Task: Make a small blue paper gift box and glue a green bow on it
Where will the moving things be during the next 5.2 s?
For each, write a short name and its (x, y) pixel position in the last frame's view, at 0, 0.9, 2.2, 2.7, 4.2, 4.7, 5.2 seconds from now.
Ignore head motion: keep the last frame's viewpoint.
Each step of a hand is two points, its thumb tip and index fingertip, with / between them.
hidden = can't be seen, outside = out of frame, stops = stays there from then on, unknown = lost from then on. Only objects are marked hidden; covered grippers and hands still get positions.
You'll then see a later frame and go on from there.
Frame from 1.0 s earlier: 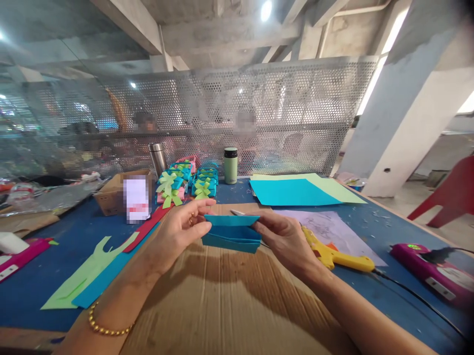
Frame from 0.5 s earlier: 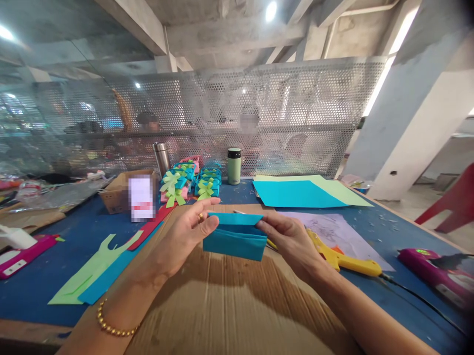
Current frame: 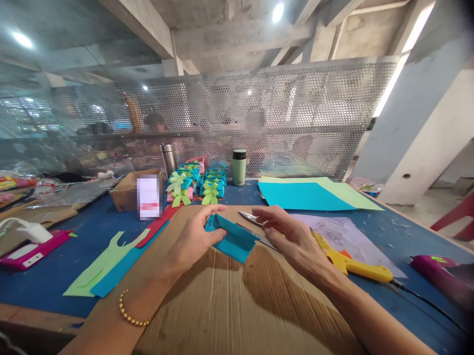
folded blue paper box piece: (233, 238) (241, 244) (226, 262) (200, 245) (201, 251) stops
blue paper strip: (121, 267) (121, 267) (121, 267) (121, 267) (142, 250) (153, 291) (128, 306)
left hand: (228, 231)/(227, 210) (242, 241)/(239, 229) (232, 285)/(230, 280) (206, 259)/(207, 268) (126, 271)/(131, 273) (123, 339)/(138, 317) (111, 318)/(129, 291)
right hand: (260, 228)/(249, 215) (247, 229)/(236, 215) (245, 273)/(236, 277) (253, 274)/(244, 275) (227, 354)/(206, 354) outside/(207, 354) (266, 341)/(247, 311)

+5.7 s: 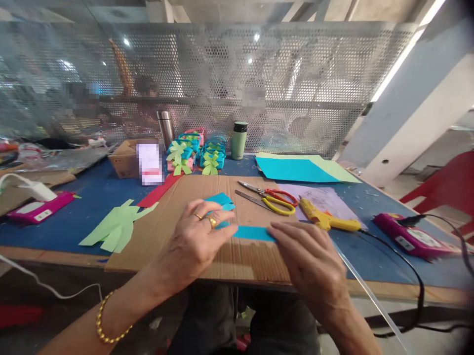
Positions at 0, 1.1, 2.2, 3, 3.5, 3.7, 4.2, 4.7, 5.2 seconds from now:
blue paper strip: (248, 233) (233, 245) (232, 243) (233, 244) (239, 245) (240, 245) (242, 245) (240, 243) (235, 243)
left hand: (225, 231)/(239, 233) (204, 238)/(199, 249) (206, 235)/(198, 246) (199, 232)/(195, 241) (207, 237)/(212, 241) (212, 247)/(235, 246) (221, 260)/(237, 252) (252, 315)/(254, 254) (249, 286)/(238, 245)
right hand: (281, 244)/(264, 235) (266, 250)/(269, 262) (265, 247)/(271, 259) (269, 246)/(275, 254) (272, 247)/(273, 253) (272, 247)/(273, 252) (282, 250)/(281, 257) (281, 269)/(275, 252) (248, 285)/(254, 253)

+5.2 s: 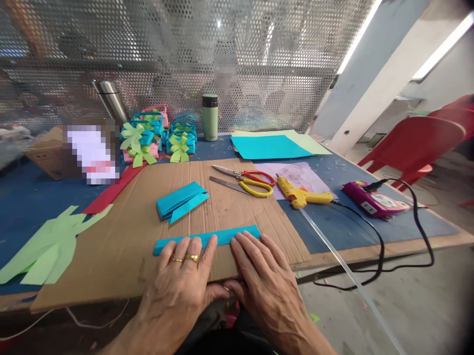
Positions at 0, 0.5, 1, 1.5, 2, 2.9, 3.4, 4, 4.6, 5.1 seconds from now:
left hand: (228, 280)/(214, 238) (222, 272)/(226, 240) (223, 268)/(222, 236) (217, 271)/(192, 239) (200, 285)/(180, 248) (203, 277)/(197, 244) (168, 243)/(167, 253) (165, 241)/(163, 251) (169, 239)/(162, 254) (166, 242)/(166, 245)
right hand: (226, 281)/(232, 243) (229, 283)/(233, 245) (221, 282)/(227, 241) (221, 272)/(224, 237) (222, 272)/(223, 236) (225, 274)/(229, 237) (225, 270)/(227, 237) (228, 270)/(227, 238) stops

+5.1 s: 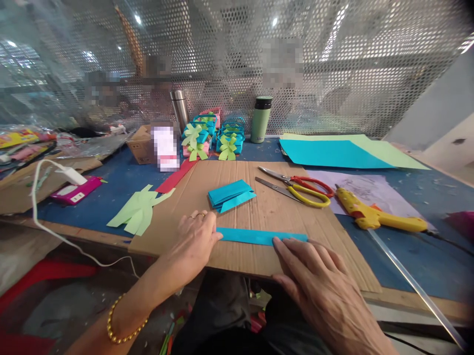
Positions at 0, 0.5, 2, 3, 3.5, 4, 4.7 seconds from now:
left hand: (214, 231)/(214, 233) (223, 251)/(236, 236) (215, 253)/(245, 235) (216, 238)/(219, 250) (222, 235)/(230, 236) (223, 223)/(222, 236) (220, 223)/(220, 231)
right hand: (278, 272)/(276, 242) (275, 276)/(276, 242) (283, 279)/(299, 245) (294, 255)/(298, 267) (291, 250)/(286, 252) (288, 234)/(285, 244) (284, 230)/(286, 234)

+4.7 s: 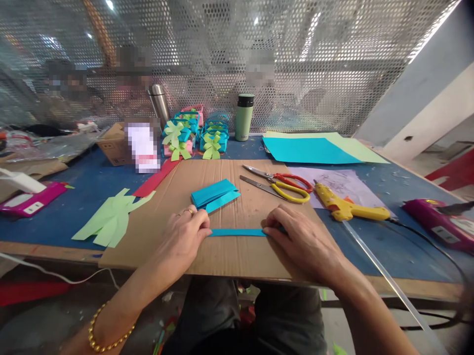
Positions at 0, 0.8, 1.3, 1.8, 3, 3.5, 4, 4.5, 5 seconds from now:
blue paper strip: (237, 233) (238, 233) (241, 232) (239, 234) (235, 234) (249, 231) (253, 172) (259, 192) (252, 203)
left hand: (203, 225)/(204, 234) (205, 238)/(223, 227) (206, 239)/(235, 233) (199, 237)/(234, 230) (170, 240)/(205, 229) (231, 229)/(230, 234) (255, 184)/(252, 194) (268, 199)/(259, 208) (277, 193)/(266, 208)
right hand: (268, 227)/(269, 231) (269, 225)/(271, 229) (275, 235)/(274, 243) (257, 256)/(251, 243) (268, 272)/(269, 232) (270, 238)/(272, 244) (325, 141)/(315, 144) (273, 168)/(282, 192) (264, 178)/(270, 198)

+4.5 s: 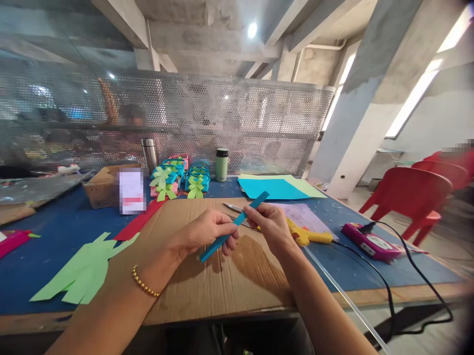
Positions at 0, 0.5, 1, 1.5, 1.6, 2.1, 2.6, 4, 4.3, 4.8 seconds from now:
blue paper strip: (236, 225) (230, 234) (227, 240) (227, 235) (229, 232) (261, 214) (252, 225) (232, 256) (231, 256) (230, 251)
left hand: (243, 230)/(237, 239) (248, 224)/(242, 238) (249, 230)/(244, 244) (246, 221)/(241, 236) (247, 222)/(242, 236) (247, 226)/(242, 242) (235, 209)/(231, 221) (241, 249)/(238, 253) (242, 251)/(237, 256) (228, 244)/(236, 229)
right hand: (243, 205)/(252, 224) (238, 213)/(244, 229) (257, 200)/(256, 218) (238, 210)/(247, 231) (239, 211)/(248, 231) (277, 199)/(282, 219) (261, 204)/(270, 222) (289, 278)/(291, 293) (335, 250)/(325, 247) (308, 241)/(296, 226)

